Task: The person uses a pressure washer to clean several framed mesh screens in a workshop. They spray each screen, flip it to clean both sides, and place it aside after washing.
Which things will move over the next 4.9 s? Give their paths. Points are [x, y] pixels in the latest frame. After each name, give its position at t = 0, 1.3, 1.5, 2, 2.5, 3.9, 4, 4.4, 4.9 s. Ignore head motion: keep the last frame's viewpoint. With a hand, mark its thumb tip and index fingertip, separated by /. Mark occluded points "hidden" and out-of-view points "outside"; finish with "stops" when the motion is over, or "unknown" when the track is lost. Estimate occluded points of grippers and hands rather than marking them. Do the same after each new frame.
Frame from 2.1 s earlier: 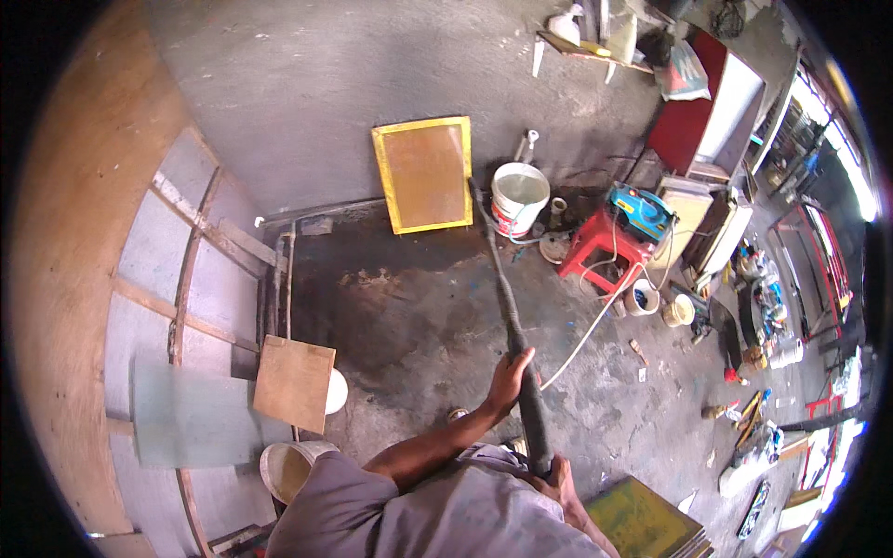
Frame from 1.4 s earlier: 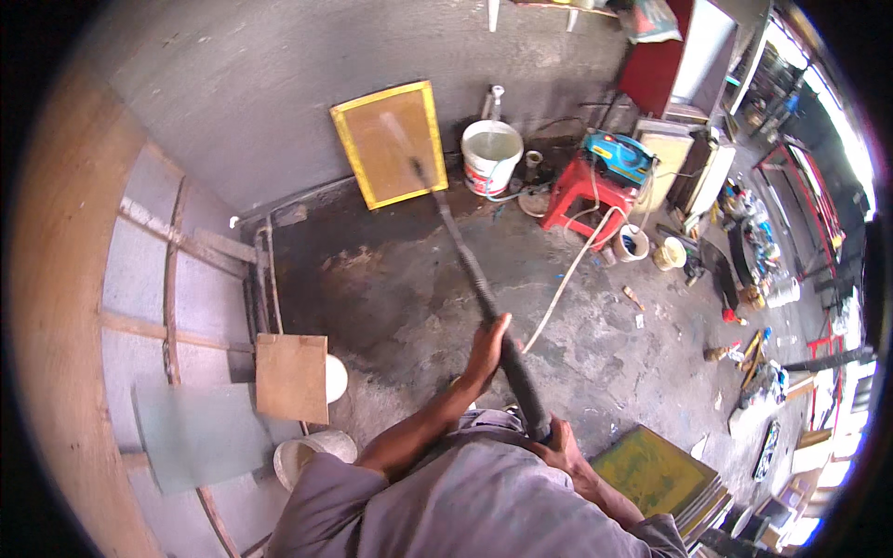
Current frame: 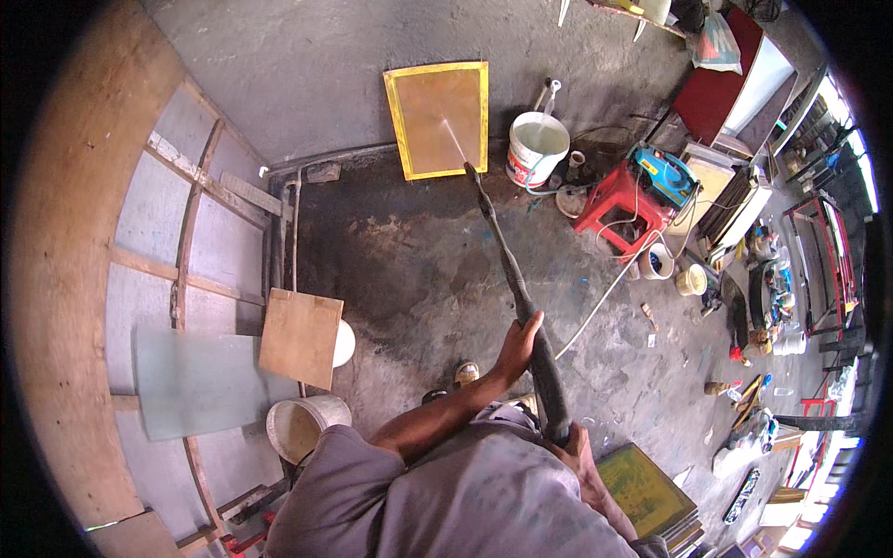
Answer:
black pressure washer wand: [526, 310] [504, 311] [507, 311] [512, 296] [509, 295] [531, 313] stops
left hand: [541, 323]/[538, 331] [520, 319]/[526, 334] [522, 326]/[522, 335] [529, 314]/[526, 321] [527, 310]/[524, 317] [540, 320]/[543, 340] stops

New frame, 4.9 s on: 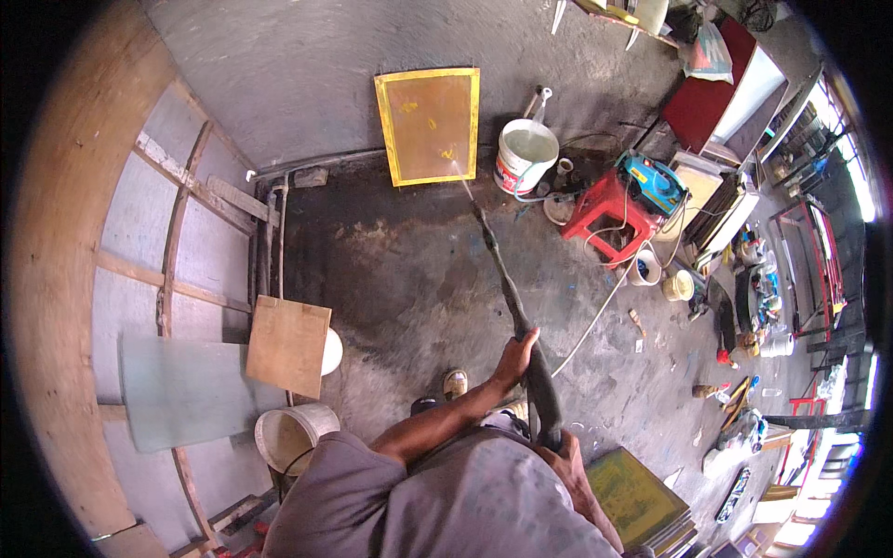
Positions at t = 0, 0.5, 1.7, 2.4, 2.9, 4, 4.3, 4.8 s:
black pressure washer wand: [522, 324] [527, 322] [525, 307] [516, 305] [516, 308] [511, 309] [498, 323] [508, 319]
left hand: [537, 335]/[532, 346] [542, 332]/[540, 348] [539, 325]/[537, 336] [528, 320]/[530, 330] [528, 323]/[531, 334] [525, 319]/[530, 329] [514, 329]/[521, 340] [530, 329]/[533, 345]

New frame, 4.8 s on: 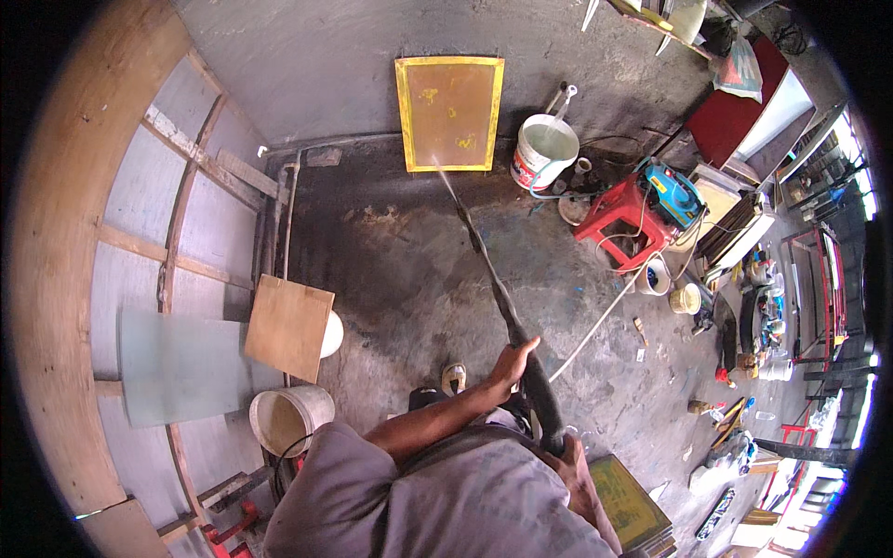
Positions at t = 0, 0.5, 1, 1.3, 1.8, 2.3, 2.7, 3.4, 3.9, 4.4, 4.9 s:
framed yellow mesh screen: [449, 116] [449, 116] [449, 116] [449, 116] [451, 113] [454, 134] [436, 143] [446, 131] [444, 116] stops
black pressure washer wand: [513, 325] [569, 273] [578, 236] [561, 202] [542, 208] [531, 236] [530, 224] [522, 224] [531, 205] [537, 214] [554, 236]
left hand: [535, 337]/[536, 353] [582, 283]/[578, 303] [593, 244]/[592, 271] [546, 213]/[532, 225] [445, 69]/[435, 61] [456, 99]/[442, 96] [441, 93]/[432, 107] [444, 81]/[443, 90] [451, 94]/[456, 104] [544, 220]/[555, 244] [562, 260]/[564, 278]
right hand: [536, 451]/[549, 438] [578, 396]/[591, 383] [619, 326]/[622, 324] [600, 255]/[596, 262] [543, 225]/[545, 234] [517, 252]/[526, 267] [514, 246]/[522, 258] [504, 244]/[514, 256] [528, 235]/[536, 244] [556, 326]/[572, 320] [550, 380]/[563, 373]

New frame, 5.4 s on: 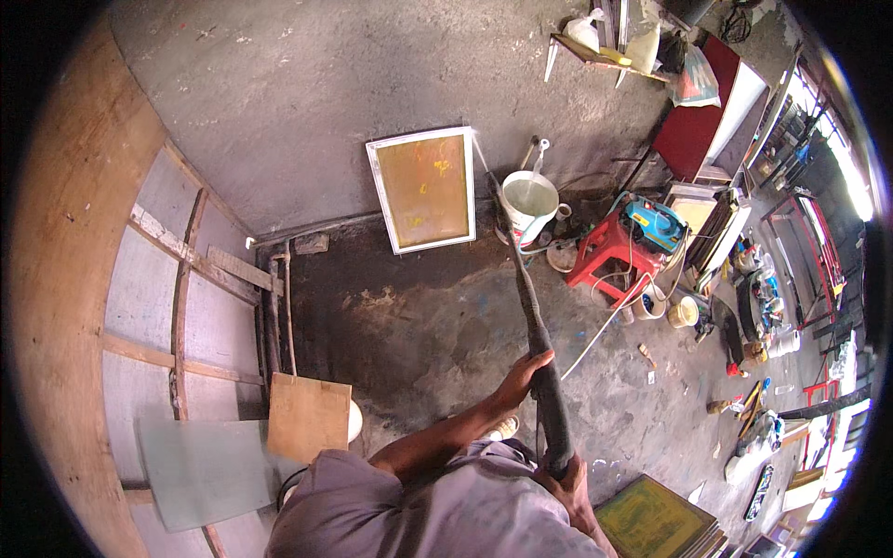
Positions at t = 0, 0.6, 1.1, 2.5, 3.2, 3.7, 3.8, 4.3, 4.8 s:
black pressure washer wand: [537, 332] [534, 342] [534, 342] [508, 344] [498, 337] [499, 336] [497, 334] [462, 334] [464, 336]
left hand: [545, 352]/[550, 366] [541, 361]/[547, 377] [544, 364]/[549, 380] [516, 359]/[524, 374] [507, 352]/[516, 366] [507, 353]/[517, 365] [505, 351]/[515, 363] [470, 348]/[484, 360] [472, 350]/[484, 361]
right hand: [541, 468]/[552, 463] [534, 482]/[547, 474] [534, 486]/[549, 466] [519, 484]/[533, 462] [515, 480]/[528, 457] [514, 481]/[527, 455] [517, 476]/[529, 465] [505, 474]/[515, 450] [504, 475]/[516, 451]

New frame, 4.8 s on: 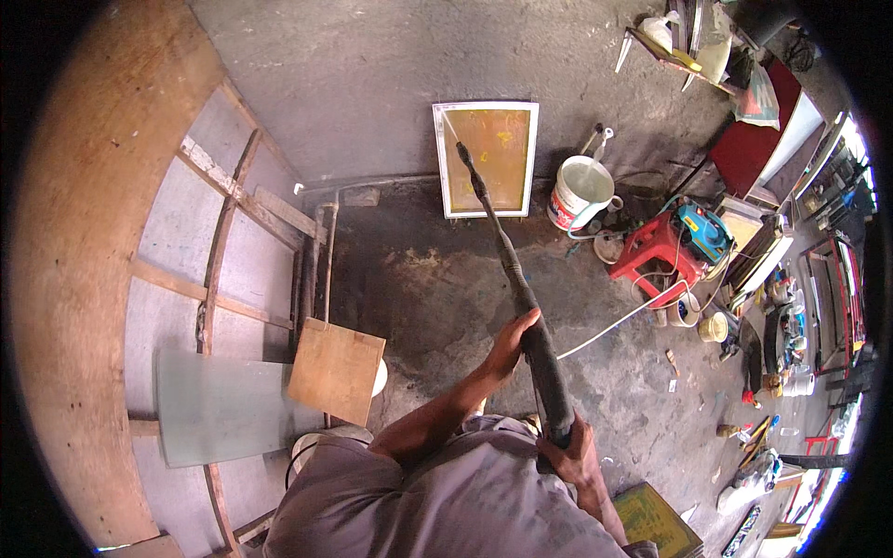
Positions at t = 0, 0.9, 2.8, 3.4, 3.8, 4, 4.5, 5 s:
black pressure washer wand: [525, 297] [519, 321] [561, 352] [559, 345] [563, 336] [557, 348] [563, 341] [569, 344]
left hand: [531, 313]/[539, 327] [527, 331]/[534, 342] [572, 362]/[573, 376] [568, 356]/[569, 371] [570, 351]/[570, 367] [568, 361]/[567, 375] [572, 356]/[573, 372] [578, 360]/[579, 376]
right hand: [541, 444]/[555, 422] [546, 449]/[558, 428] [550, 472]/[565, 461] [543, 469]/[562, 455] [541, 472]/[565, 454] [543, 472]/[563, 456] [543, 472]/[566, 460] [551, 479]/[571, 464]

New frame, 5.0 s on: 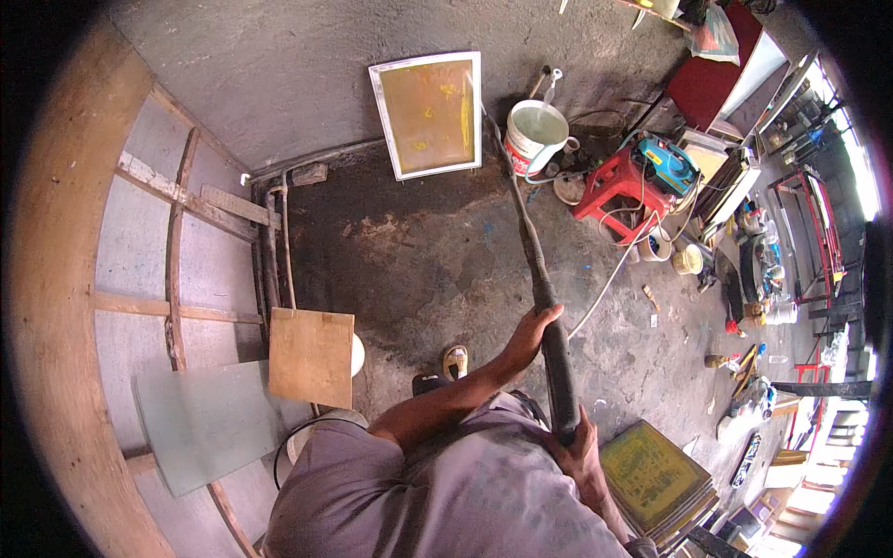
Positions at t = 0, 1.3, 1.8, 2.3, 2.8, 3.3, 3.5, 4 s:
black pressure washer wand: [543, 290] [599, 381] [561, 366] [538, 362] [527, 354] [522, 351] [520, 352] [534, 351]
left hand: [555, 307]/[559, 324] [612, 382]/[609, 391] [579, 374]/[584, 384] [559, 374]/[563, 386] [545, 370]/[551, 387] [543, 367]/[549, 379] [543, 369]/[546, 379] [554, 366]/[555, 381]
right hand: [547, 437]/[565, 418] [622, 480]/[633, 460] [586, 472]/[601, 453] [563, 481]/[582, 450] [555, 474]/[572, 456] stops

